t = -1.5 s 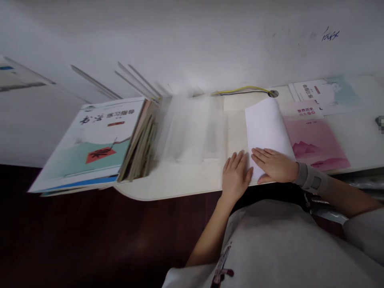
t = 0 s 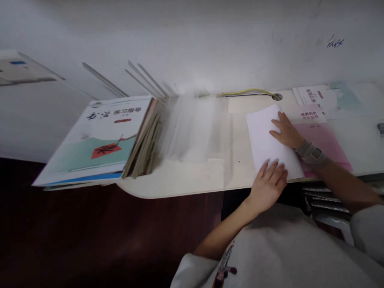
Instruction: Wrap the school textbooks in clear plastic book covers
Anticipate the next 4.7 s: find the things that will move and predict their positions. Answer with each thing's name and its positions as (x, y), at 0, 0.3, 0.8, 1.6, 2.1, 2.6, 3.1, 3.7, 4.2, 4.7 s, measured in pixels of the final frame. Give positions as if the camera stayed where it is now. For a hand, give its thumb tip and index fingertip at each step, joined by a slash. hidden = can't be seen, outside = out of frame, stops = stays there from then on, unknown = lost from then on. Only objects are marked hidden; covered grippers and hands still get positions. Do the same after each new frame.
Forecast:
pink history workbook: (295, 146) (295, 145) (292, 144) (289, 145) (290, 145) (287, 146) (286, 147) (287, 147) (286, 147) (290, 147)
left hand: (285, 184)/(286, 174) (285, 181)/(287, 177) (277, 183)/(276, 182) (285, 178)/(289, 167) (285, 179)/(289, 167) (279, 182)/(283, 169) (284, 185)/(288, 176) (245, 165)/(240, 151) (228, 155)/(227, 147) (249, 125)/(257, 116)
right hand: (269, 133)/(269, 123) (271, 128)/(271, 119) (271, 134)/(267, 122) (273, 131)/(268, 117) (274, 134)/(269, 119) (270, 133)/(266, 118) (268, 134)/(265, 122) (261, 141)/(261, 125) (278, 182)/(284, 151) (286, 179)/(280, 160)

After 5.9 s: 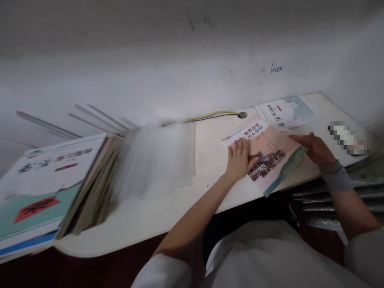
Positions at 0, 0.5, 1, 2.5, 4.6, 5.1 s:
pink history workbook: (265, 154) (263, 155) (253, 182) (247, 171) (243, 167) (241, 166)
clear plastic book cover: (265, 154) (264, 154) (252, 178) (246, 169) (243, 165) (240, 163)
left hand: (258, 159)/(248, 142) (230, 141)/(227, 135) (213, 155)/(209, 159) (245, 166)/(235, 153) (202, 148)/(193, 138) (202, 149)/(200, 139)
right hand: (307, 133)/(290, 140) (293, 144)/(296, 148) (264, 143)/(266, 147) (247, 142)/(245, 132) (252, 146)/(251, 136) (257, 135)/(254, 128)

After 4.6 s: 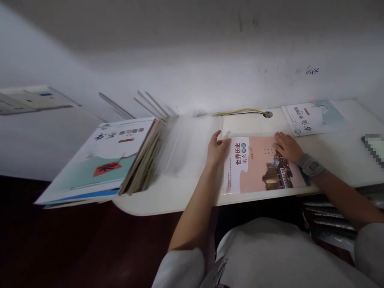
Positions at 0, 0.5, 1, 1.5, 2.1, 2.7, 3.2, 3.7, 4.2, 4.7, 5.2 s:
pink history workbook: (264, 164) (263, 161) (264, 161) (264, 165) (266, 165) (268, 165) (270, 165) (302, 125) (329, 111) (326, 111) (320, 117)
clear plastic book cover: (264, 162) (263, 159) (264, 161) (264, 165) (266, 165) (268, 165) (270, 165) (302, 125) (329, 111) (326, 111) (320, 117)
left hand: (230, 140)/(221, 130) (232, 141)/(229, 132) (228, 140)/(226, 142) (230, 142)/(231, 142) (240, 145)/(240, 146) (230, 134)/(227, 132) (233, 180)/(229, 174) (258, 143)/(252, 138) (301, 123)/(294, 121) (295, 136)/(293, 129) (302, 138)/(296, 125)
right hand: (274, 145)/(274, 136) (282, 135)/(280, 128) (289, 133)/(291, 136) (285, 135)/(289, 134) (277, 147)/(276, 138) (279, 147)/(277, 138) (278, 147)/(276, 139) (330, 155)/(326, 150) (321, 162)/(316, 158) (319, 163)/(318, 159) (320, 164)/(320, 160)

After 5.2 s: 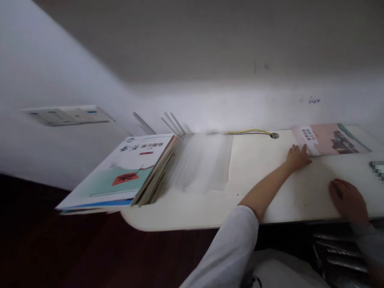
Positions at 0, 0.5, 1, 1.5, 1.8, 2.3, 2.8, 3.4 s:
clear plastic book cover: hidden (203, 161) (204, 163) (199, 160) (212, 165) (255, 188) (263, 184) (265, 178)
left hand: (309, 159)/(303, 146) (216, 165)/(211, 162) (207, 163)/(208, 159) (173, 157)/(173, 155) (214, 163)/(219, 161) (218, 177)/(214, 169) (243, 185)/(243, 174) (207, 189)/(206, 176)
right hand: (330, 188)/(330, 183) (313, 181)/(312, 176) (290, 186)/(288, 181) (290, 188)/(288, 181) (277, 185)/(276, 172) (277, 176)/(275, 181) (284, 175)/(283, 177) (305, 173)/(307, 177)

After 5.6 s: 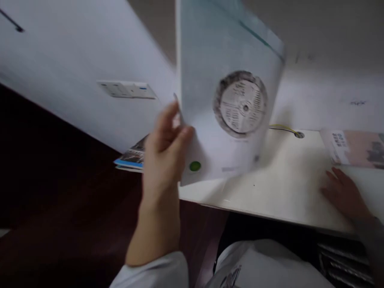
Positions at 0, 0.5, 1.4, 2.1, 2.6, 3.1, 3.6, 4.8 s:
clear plastic book cover: (282, 178) (282, 178) (282, 178) (282, 178) (282, 178) (287, 172) (288, 172) (295, 167)
white and teal calligraphy book: (228, 96) (252, 171) (252, 172) (267, 173) (264, 172) (268, 175) stops
left hand: (195, 131)/(178, 108) (235, 166)/(234, 159) (232, 173)/(231, 164) (300, 203)/(307, 193) (299, 201)/(304, 192) (308, 204)/(313, 196) (314, 212)/(320, 205) (305, 145)/(303, 147)

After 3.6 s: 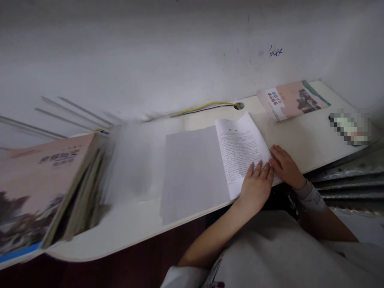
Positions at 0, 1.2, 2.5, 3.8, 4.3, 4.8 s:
white and teal calligraphy book: (221, 166) (222, 164) (221, 163) (224, 164) (228, 163) (229, 163)
left hand: (269, 178)/(273, 168) (248, 116)/(246, 119) (248, 174)/(244, 147) (247, 187)/(255, 177) (249, 185)/(258, 174) (252, 185)/(260, 174)
right hand: (271, 160)/(269, 148) (253, 140)/(253, 133) (271, 156)/(270, 139) (269, 166)/(268, 146) stops

